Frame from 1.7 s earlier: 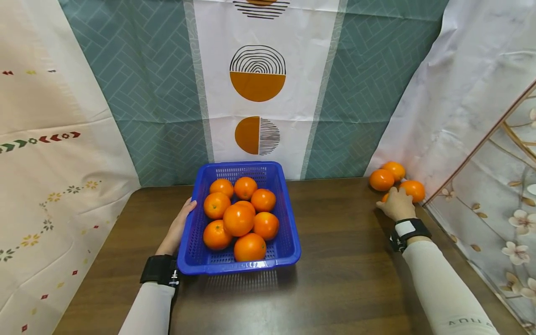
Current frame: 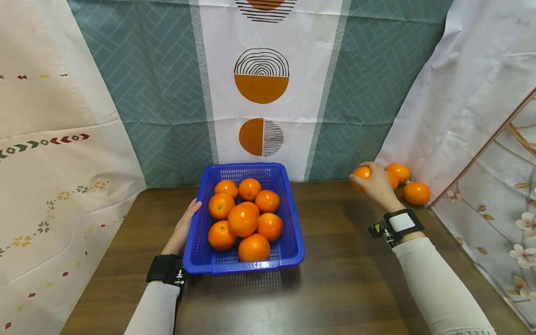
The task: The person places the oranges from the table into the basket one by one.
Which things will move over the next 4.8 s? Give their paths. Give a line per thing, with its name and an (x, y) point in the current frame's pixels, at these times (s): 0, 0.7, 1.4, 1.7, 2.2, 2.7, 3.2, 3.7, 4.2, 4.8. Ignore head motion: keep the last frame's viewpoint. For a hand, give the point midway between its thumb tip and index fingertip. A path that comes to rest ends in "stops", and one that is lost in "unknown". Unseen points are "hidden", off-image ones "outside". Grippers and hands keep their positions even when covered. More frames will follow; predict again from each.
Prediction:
orange: (363, 179) (340, 168) (314, 165) (305, 161) (284, 165) (273, 168) (269, 174) (266, 177) stops
right hand: (355, 171) (332, 160) (305, 156) (294, 153) (275, 157) (263, 162) (258, 168) (255, 172) (256, 173) (260, 172)

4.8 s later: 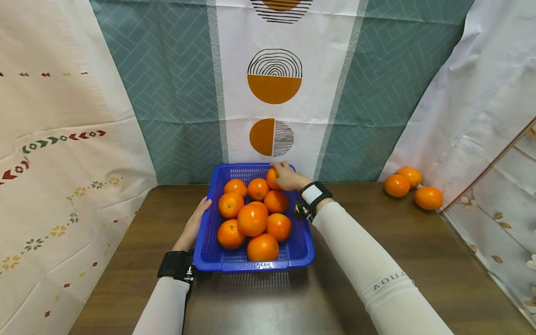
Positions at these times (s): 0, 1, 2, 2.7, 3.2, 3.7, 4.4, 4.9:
right hand: (270, 172) (293, 157) (362, 154) (389, 165) (394, 172) (393, 178) (389, 181) (384, 185)

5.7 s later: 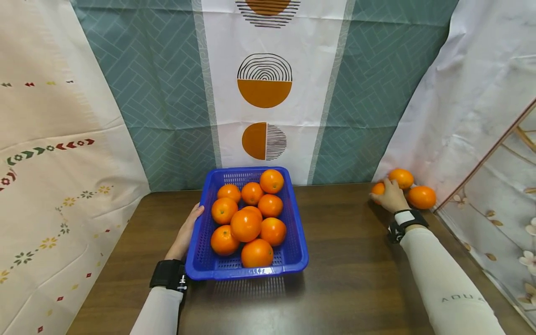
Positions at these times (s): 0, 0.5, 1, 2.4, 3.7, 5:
orange: (382, 193) (376, 186) (362, 180) (325, 174) (260, 172) (242, 194)
right hand: (374, 189) (369, 180) (354, 173) (316, 168) (248, 170) (228, 194)

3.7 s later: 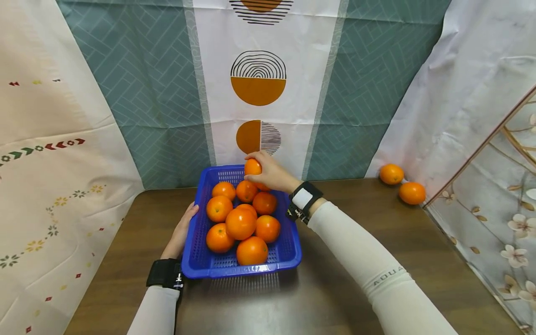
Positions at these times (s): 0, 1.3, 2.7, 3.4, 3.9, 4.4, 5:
orange: (255, 170) (237, 192) stops
right hand: (243, 169) (223, 192) (267, 163) (304, 157) (330, 158) (359, 159) (397, 168)

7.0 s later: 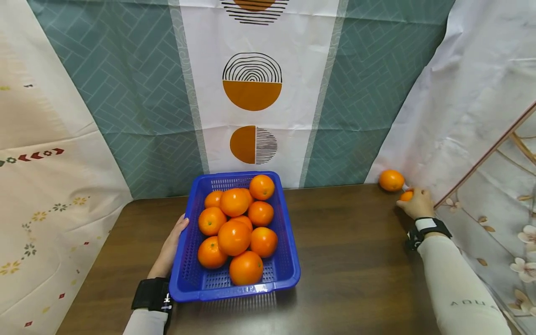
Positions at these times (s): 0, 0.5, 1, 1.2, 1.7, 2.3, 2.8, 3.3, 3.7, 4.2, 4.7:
orange: (411, 199) (411, 199) (411, 200) (412, 201) (412, 200) (407, 189) (377, 171) (352, 168) (334, 168) (306, 163) (277, 172)
right hand: (403, 197) (402, 197) (403, 198) (405, 197) (405, 198) (399, 184) (370, 164) (345, 160) (326, 159) (297, 154) (267, 164)

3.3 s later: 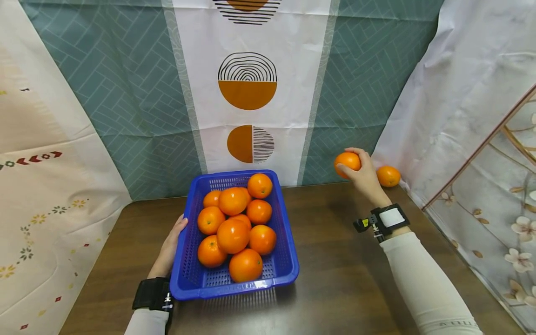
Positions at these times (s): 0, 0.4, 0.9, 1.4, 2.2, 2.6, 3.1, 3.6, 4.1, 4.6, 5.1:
orange: (348, 165) (329, 164) (302, 159) (274, 169) (254, 184) (251, 191) (257, 199) (255, 208) (254, 213) stops
right hand: (341, 157) (322, 156) (293, 152) (264, 162) (241, 178) (238, 187) (244, 195) (242, 204) (241, 211) (241, 211) (246, 203)

